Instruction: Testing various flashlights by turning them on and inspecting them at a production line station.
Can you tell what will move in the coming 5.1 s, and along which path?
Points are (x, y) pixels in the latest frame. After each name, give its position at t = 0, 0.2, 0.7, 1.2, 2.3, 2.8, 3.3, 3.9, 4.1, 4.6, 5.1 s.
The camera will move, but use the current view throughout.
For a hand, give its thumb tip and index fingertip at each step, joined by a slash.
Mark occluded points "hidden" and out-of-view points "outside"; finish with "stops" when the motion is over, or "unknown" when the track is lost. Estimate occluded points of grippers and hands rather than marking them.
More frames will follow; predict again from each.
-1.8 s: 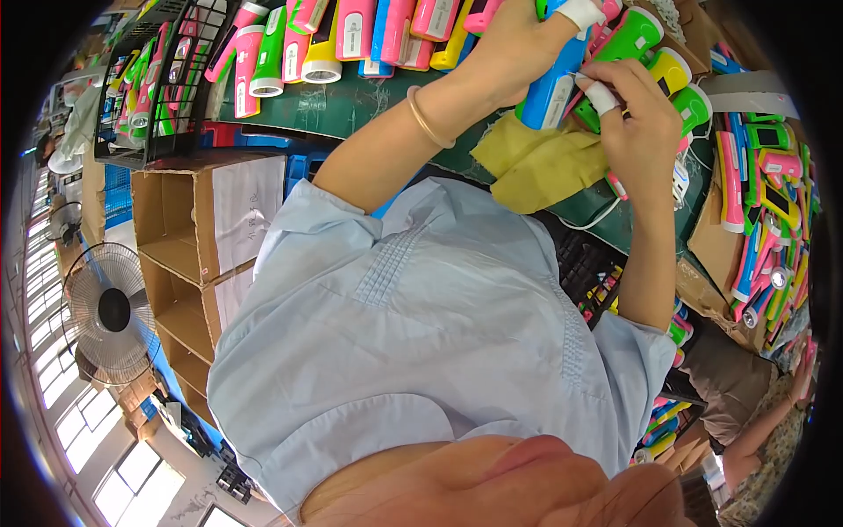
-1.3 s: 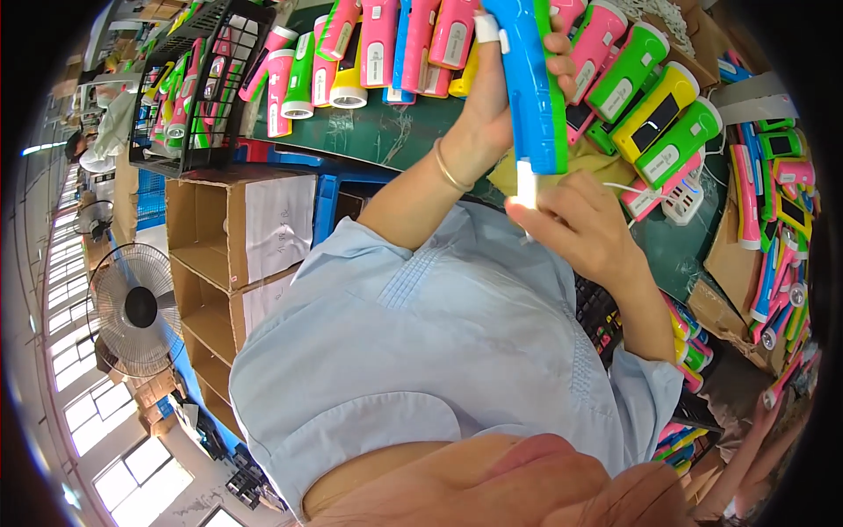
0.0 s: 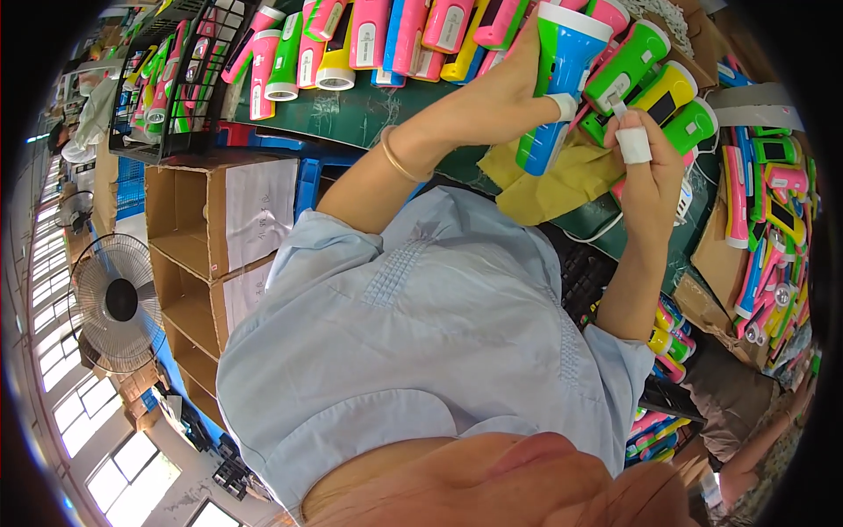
blue and green flashlight: (556, 87) (558, 86) (554, 74) hidden (153, 55) stops
pink and green flashlight: hidden hidden hidden hidden (521, 52) (548, 169) (546, 108) (544, 47) (549, 78) (522, 76) (551, 80)
white charging cable: (620, 109) (587, 87) (570, 91) hidden hidden (617, 88) (645, 129) (627, 105) (577, 91) (599, 173) (579, 144)
left hand: (582, 107)/(557, 27) (581, 123)/(560, 50) (566, 113)/(541, 43) outside (469, 48)/(479, 2) (552, 192)/(571, 160) (566, 71)/(580, 85) outside (560, 9)/(584, 17) (448, 7)/(557, 25) (484, 27)/(574, 45)
right hand: (623, 118)/(604, 127) (597, 99)/(584, 100) (577, 95)/(579, 99) (721, 162)/(727, 137) (596, 61)/(601, 41) (604, 125)/(603, 112) (642, 138)/(634, 112) (624, 106)/(623, 94) (594, 102)/(592, 84) (523, 208)/(515, 184) (523, 135)/(565, 108)

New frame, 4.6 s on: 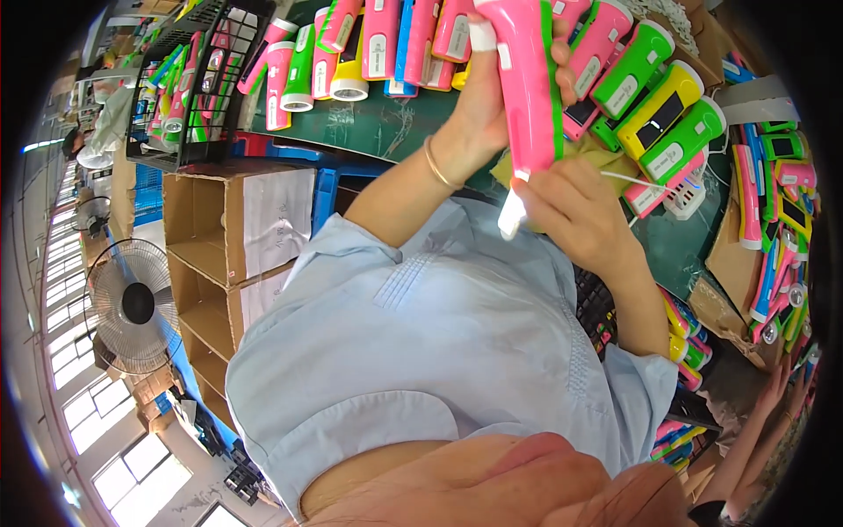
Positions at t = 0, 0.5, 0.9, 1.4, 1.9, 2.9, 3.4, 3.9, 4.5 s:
pink and green flashlight: (529, 82) (557, 84) (540, 97) (557, 113) (558, 111) (577, 170) (571, 180) (564, 117) (566, 105)
white charging cable: (609, 175) (589, 147) (608, 130) (588, 106) (587, 108) (621, 50) (612, 54) (633, 85) hidden
left hand: (453, 16)/(561, 29) (489, 35)/(578, 48) (568, 85)/(563, 59) (589, 136)/(570, 69) (586, 135)/(555, 70) (612, 186)/(611, 168) (607, 194)/(607, 187) (611, 121)/(595, 86) (519, 7)/(558, 11)
right hand: (535, 213)/(526, 189) (533, 140)/(573, 112) (608, 137)/(589, 143) (600, 114)/(593, 125) (590, 115)/(603, 131) (628, 84)/(606, 83) (628, 105)/(604, 100) (622, 102)/(603, 84) (575, 117)/(553, 102)

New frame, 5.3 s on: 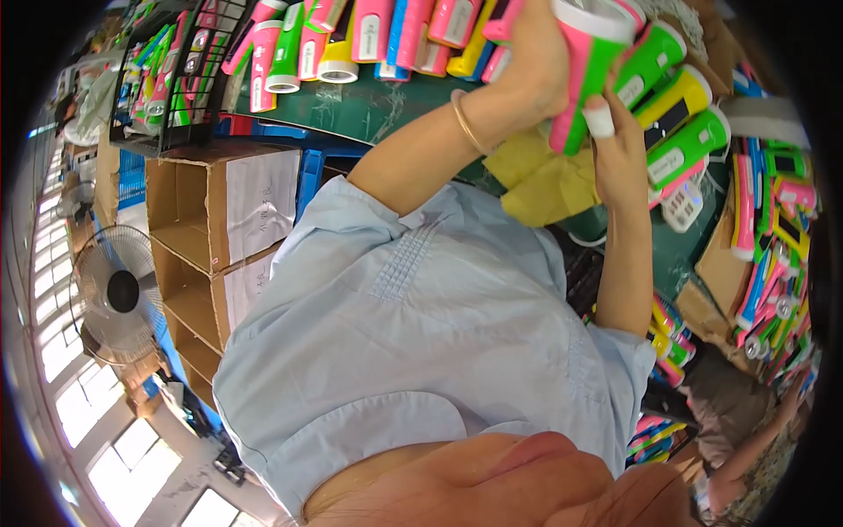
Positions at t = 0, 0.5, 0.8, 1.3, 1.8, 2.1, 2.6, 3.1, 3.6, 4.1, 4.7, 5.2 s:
pink and yellow flashlight: hidden hidden hidden hidden hidden (593, 58) (557, 154) (581, 94) (574, 71) (558, 75) (548, 75) (577, 97)
white charging cable: hidden hidden hidden hidden hidden hidden (648, 107) (666, 134) (611, 101) (613, 109) (615, 120) (645, 126)
left hand: outside/(609, 23) outside outside outside unknown
right hand: (586, 95)/(574, 76) (790, 204)/(789, 207) (792, 233)/(795, 239) (796, 251)/(800, 241) (740, 159)/(751, 138) (651, 100)/(696, 50) (635, 121)/(647, 101) (671, 145)/(659, 126) (619, 108)/(620, 94) (553, 187)/(553, 164) (605, 128)/(599, 112) (649, 137)/(626, 147)

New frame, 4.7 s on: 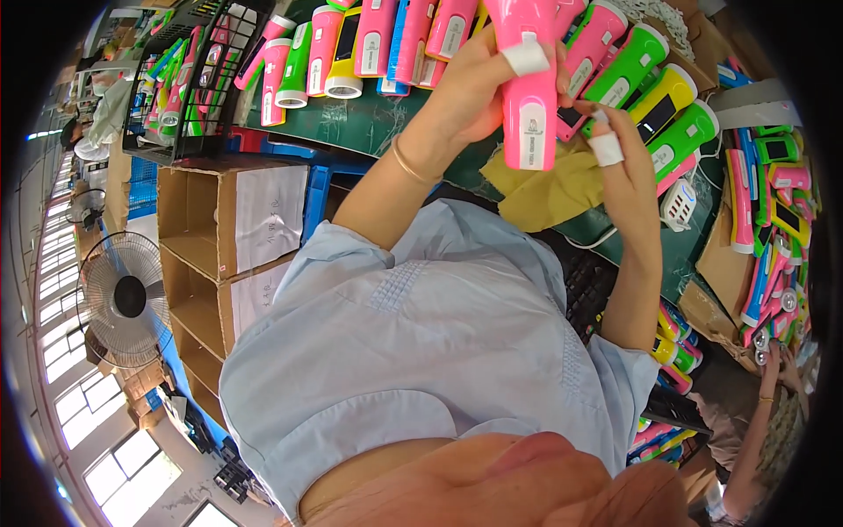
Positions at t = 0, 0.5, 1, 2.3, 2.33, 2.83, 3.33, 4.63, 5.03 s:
pink and yellow flashlight: (528, 79) (550, 95) (562, 107) (737, 154) (760, 180) (805, 207) (797, 208) (791, 210) (791, 210)
pink and green flashlight: hidden hidden hidden hidden hidden outside outside (557, 96) (533, 31)
white charging cable: (599, 119) (626, 119) (598, 109) hidden hidden hidden hidden (654, 134) (652, 120)
left hand: (540, 44)/(557, 51) (583, 104)/(569, 40) (592, 134)/(574, 60) outside outside outside outside (570, 56)/(582, 67) outside
right hand: (589, 127)/(584, 113) (630, 129)/(610, 143) (602, 118)/(602, 132) (725, 161)/(701, 149) (755, 189)/(740, 175) (795, 206)/(805, 230) (783, 206)/(795, 224) (658, 144)/(652, 120) (660, 131)/(656, 111)

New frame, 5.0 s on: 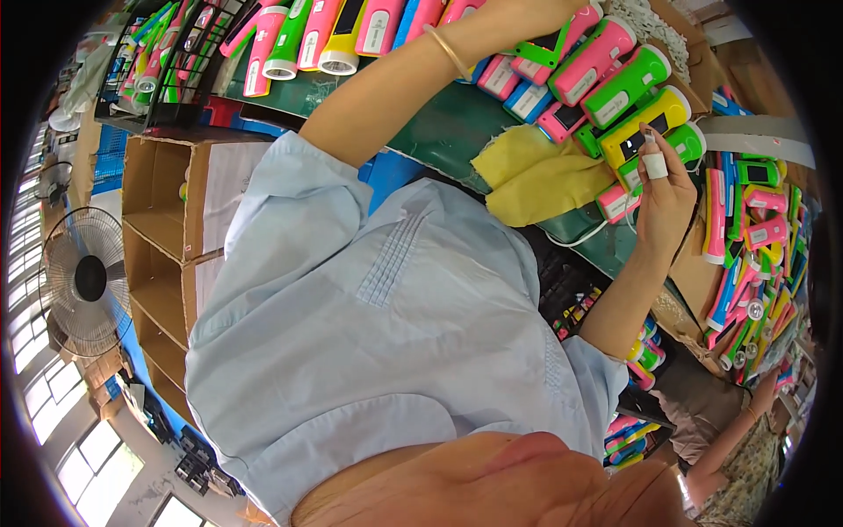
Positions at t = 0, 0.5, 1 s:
pink and green flashlight: (556, 36) (566, 97) (575, 92)
white charging cable: (648, 137) (582, 111) (563, 174)
left hand: outside (611, 42)/(607, 39) (581, 12)/(614, 49)
right hand: (656, 148)/(653, 129) (601, 124)/(599, 108) (578, 176)/(582, 145)

